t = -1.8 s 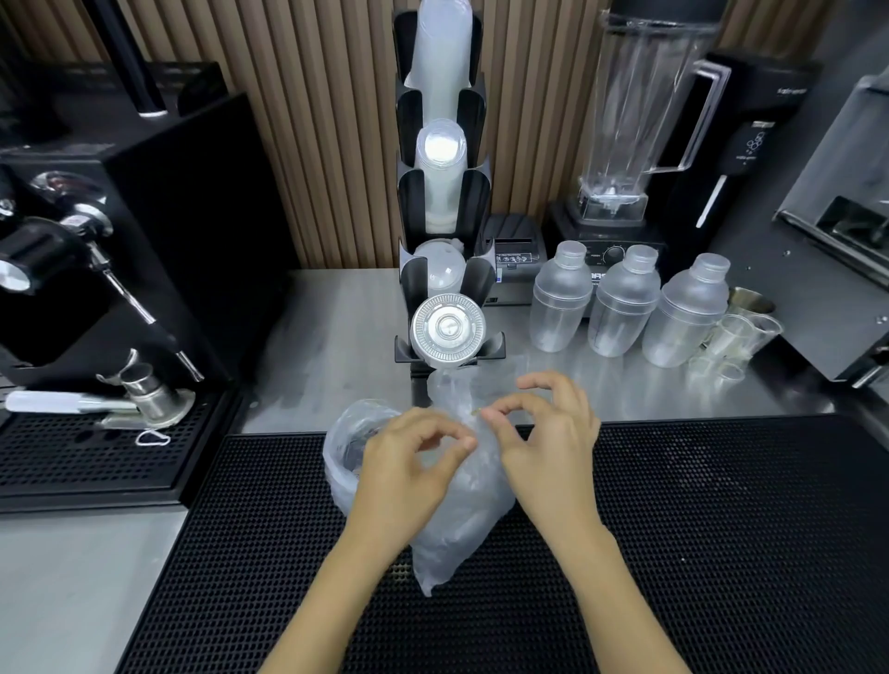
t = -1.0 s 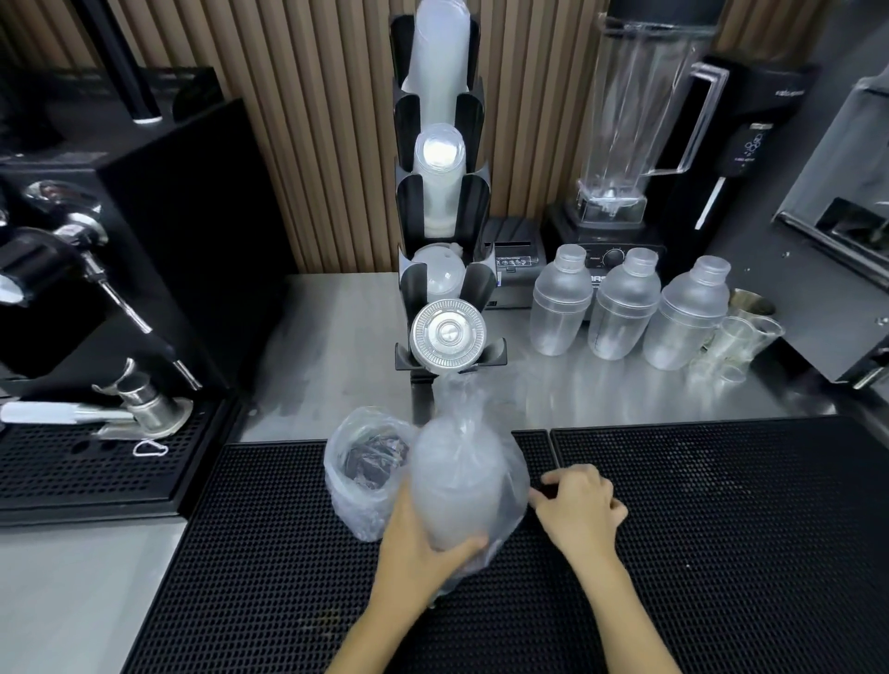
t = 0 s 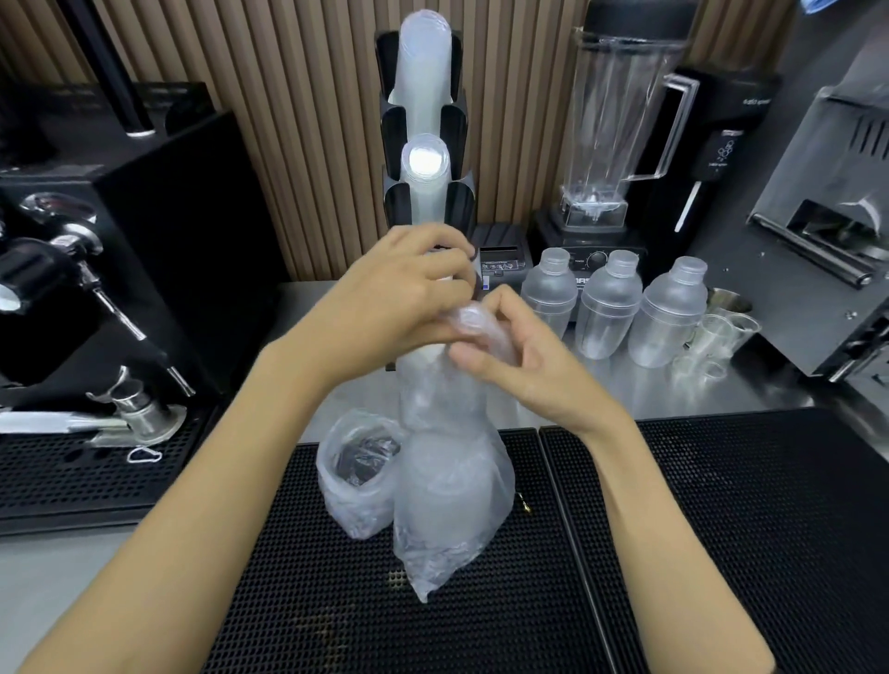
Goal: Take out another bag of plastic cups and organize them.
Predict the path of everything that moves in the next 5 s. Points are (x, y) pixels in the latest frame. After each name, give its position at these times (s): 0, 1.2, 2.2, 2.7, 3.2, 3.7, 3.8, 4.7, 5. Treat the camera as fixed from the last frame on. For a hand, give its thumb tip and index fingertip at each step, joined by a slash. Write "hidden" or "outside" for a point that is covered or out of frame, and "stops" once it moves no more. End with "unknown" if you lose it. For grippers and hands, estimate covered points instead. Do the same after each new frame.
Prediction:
clear plastic sleeve bag: (450, 466) (446, 470) (445, 485) (444, 499) (447, 492) (446, 495) (442, 500) (438, 504) (447, 494)
left hand: (487, 322)/(455, 307) (423, 359)/(436, 370) (451, 385)/(434, 400) (469, 462)/(473, 400) (440, 428)/(450, 427) (463, 425)/(451, 429) (457, 421)/(442, 425) (455, 495)/(448, 444) (434, 496)/(431, 477)
right hand: (446, 354)/(463, 337) (470, 395)/(486, 389) (474, 394)/(469, 433) (434, 456)/(440, 403) (485, 404)/(457, 398) (472, 403)/(457, 418) (464, 407)/(454, 421) (441, 472)/(436, 409) (483, 484)/(483, 471)

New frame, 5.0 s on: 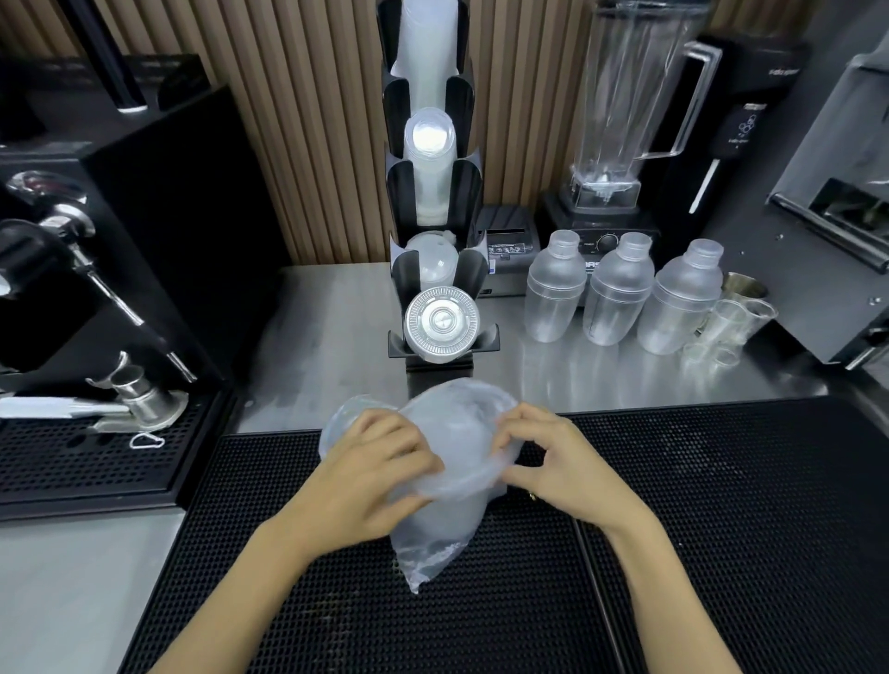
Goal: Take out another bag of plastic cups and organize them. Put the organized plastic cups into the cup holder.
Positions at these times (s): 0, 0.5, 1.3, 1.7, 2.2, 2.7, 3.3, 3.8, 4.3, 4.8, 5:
clear plastic sleeve bag: (451, 484) (445, 490) (444, 500) (455, 538) (455, 530) (445, 548) (440, 530) (439, 485) stops
stack of translucent plastic lids: (456, 438) (456, 438) (456, 438) (446, 453) (445, 445) (446, 452) (464, 447) (445, 352) (456, 204) (443, 248) (444, 255)
left hand: (438, 486)/(435, 467) (409, 445)/(401, 418) (443, 416)/(428, 376) (499, 509)/(431, 428) (492, 498)/(415, 395) (480, 555)/(435, 446) (494, 481)/(459, 403) (483, 378)/(442, 299) (485, 232)/(443, 177) (466, 261)/(428, 209) (451, 255)/(429, 211)
right hand: (489, 474)/(488, 461) (490, 434)/(486, 411) (475, 386)/(476, 362) (479, 427)/(463, 430) (483, 413)/(484, 401) (426, 539)/(466, 414) (438, 527)/(492, 398) (461, 412)/(511, 334) (472, 252)/(488, 218) (485, 257)/(496, 234) (475, 257)/(484, 236)

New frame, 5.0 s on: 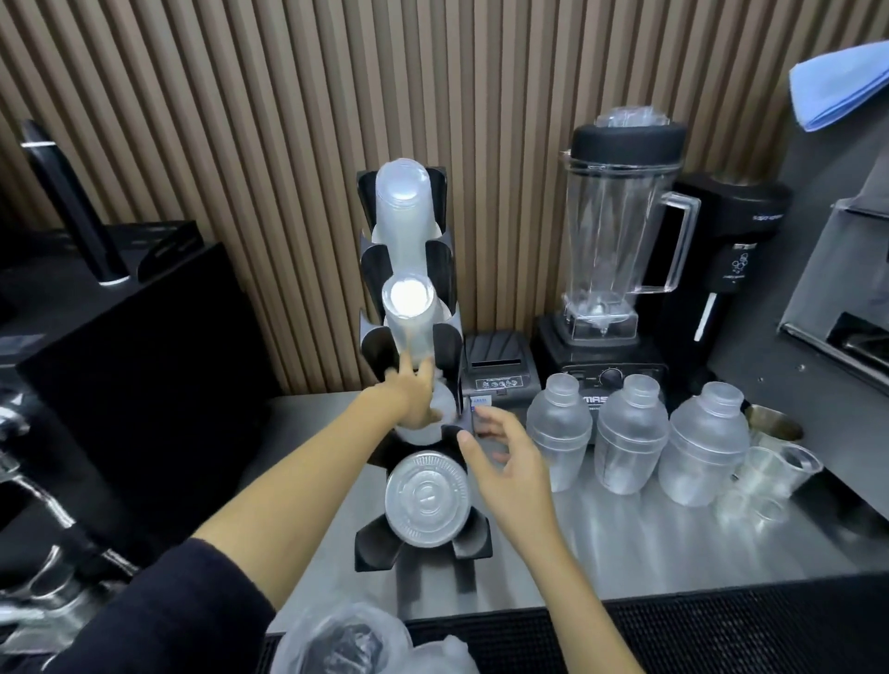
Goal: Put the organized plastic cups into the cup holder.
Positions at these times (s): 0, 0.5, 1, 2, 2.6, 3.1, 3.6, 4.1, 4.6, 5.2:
clear plastic sleeve bag: (439, 661) (439, 661) (439, 661) (439, 661) outside outside outside outside outside outside
stack of translucent plastic lids: (431, 407) (426, 411) (431, 409) (419, 425) stops
stack of translucent plastic lids: (439, 657) (439, 657) (439, 657) (439, 657) outside outside outside outside outside outside
left hand: (439, 406)/(416, 357) (415, 399)/(428, 364) (414, 392)/(434, 369) outside/(452, 624) outside/(380, 661) outside outside outside/(379, 672) outside outside/(443, 633)
right hand: (458, 434)/(468, 408) (454, 434)/(464, 409) (466, 436)/(474, 399) outside outside outside outside outside outside/(472, 656) outside

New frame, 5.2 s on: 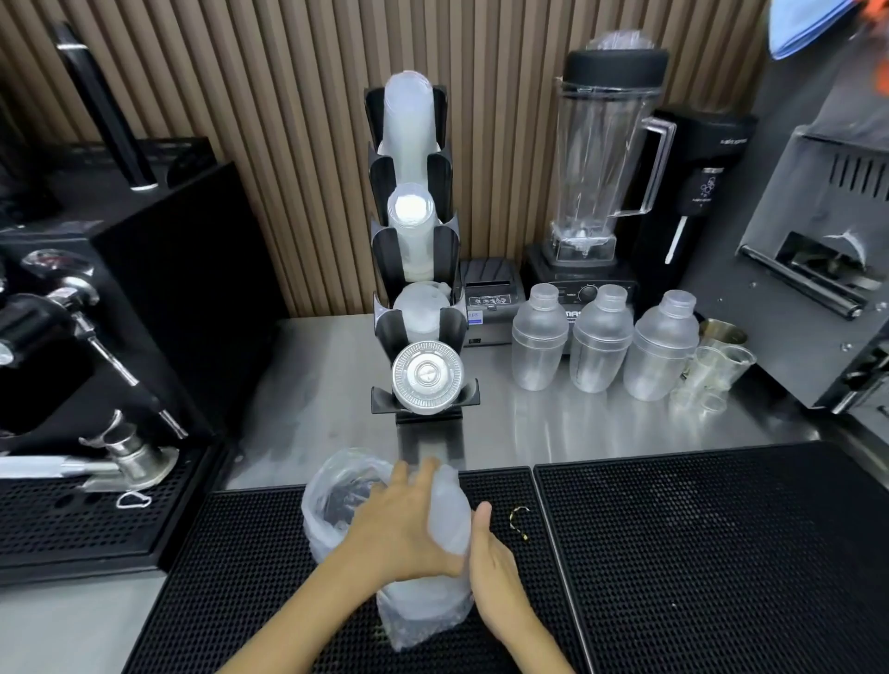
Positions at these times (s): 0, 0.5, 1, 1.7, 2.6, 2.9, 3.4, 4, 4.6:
clear plastic sleeve bag: (428, 595) (436, 533) (436, 533) (436, 533) (436, 533) (435, 600) (431, 590) (432, 515) (432, 515)
stack of translucent plastic lids: (439, 511) (421, 305) (432, 288) (433, 303) (421, 302) (421, 302) (421, 302) hidden hidden
stack of translucent plastic lids: hidden (439, 523) (439, 523) (439, 523) (448, 526) (444, 530) (425, 514) (416, 266) (433, 292)
left hand: (464, 558)/(440, 463) (454, 347)/(426, 259) (448, 314)/(429, 258) (445, 317)/(438, 274) (486, 552)/(437, 491) (486, 555)/(445, 499) (453, 536)/(416, 461) (443, 303)/(408, 220) (453, 305)/(423, 253)
right hand: (481, 501)/(444, 500) (516, 404)/(492, 389) (488, 299)/(482, 281) (474, 303)/(465, 289) (490, 468)/(468, 458) (483, 484)/(477, 473) (476, 488)/(470, 479) (519, 358)/(501, 355) (505, 297)/(492, 291)

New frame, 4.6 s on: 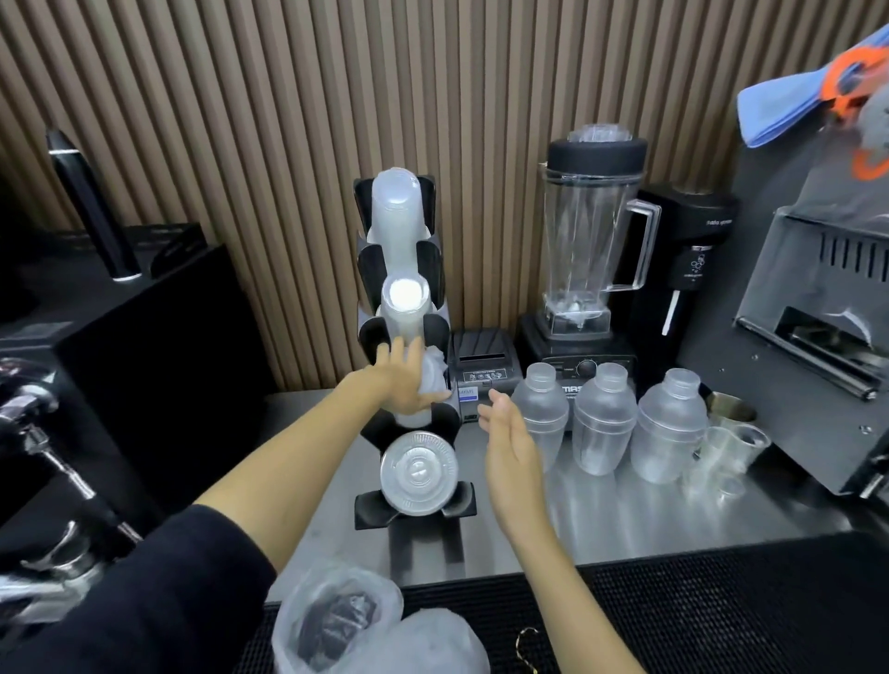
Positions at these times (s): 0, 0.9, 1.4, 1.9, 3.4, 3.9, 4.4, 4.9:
clear plastic sleeve bag: (424, 648) (424, 648) outside outside outside (429, 653) stops
stack of translucent plastic lids: (431, 643) (431, 643) outside outside (398, 660) (337, 644) (425, 353) (424, 374)
left hand: (445, 392)/(413, 336) (431, 584)/(453, 578) outside/(436, 624) outside/(421, 614) (455, 673)/(385, 596) (394, 667)/(337, 577) (460, 378)/(423, 320) (452, 374)/(433, 349)
right hand: (500, 397)/(486, 383) (494, 552)/(486, 544) (466, 640)/(462, 656) (472, 637)/(471, 640) (449, 638)/(441, 588) (450, 618)/(479, 553) (443, 432)/(473, 383) (434, 404)/(446, 363)

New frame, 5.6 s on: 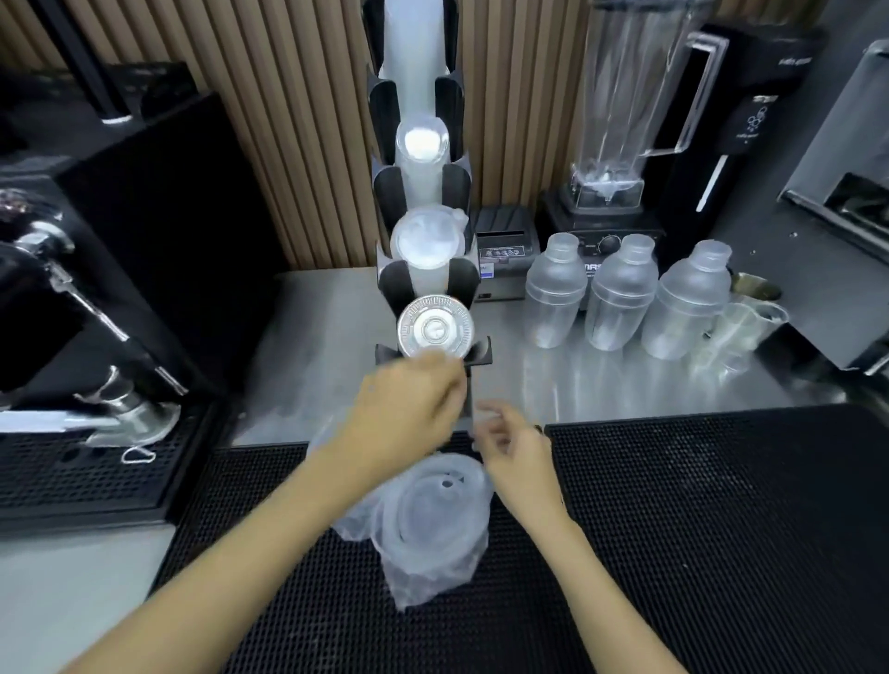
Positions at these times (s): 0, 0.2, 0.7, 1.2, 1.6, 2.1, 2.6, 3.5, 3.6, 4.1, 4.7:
clear plastic sleeve bag: (431, 535) (431, 535) (434, 562) (437, 567) (441, 540) (432, 553) (437, 464) stops
stack of translucent plastic lids: (436, 507) (436, 507) (455, 505) (445, 509) (440, 507) (431, 500) (406, 449) (446, 233) (447, 236) (444, 230) (426, 237)
left hand: (455, 383)/(456, 387) (445, 527)/(454, 473) (479, 539)/(441, 467) (458, 563)/(449, 469) (465, 563)/(440, 463) (471, 533)/(431, 450) (456, 481)/(408, 380) (458, 230)/(449, 204) (461, 230)/(453, 202) (437, 259)/(433, 195) (440, 421)/(459, 408)
right hand: (478, 429)/(475, 403) (462, 474)/(454, 445) (480, 502)/(471, 490) (462, 481)/(480, 476) (462, 456)/(472, 459) (461, 463)/(441, 432) (459, 450)/(485, 405) (473, 250)/(487, 215) (463, 243)/(470, 208) (446, 248)/(448, 216) (524, 464)/(506, 444)

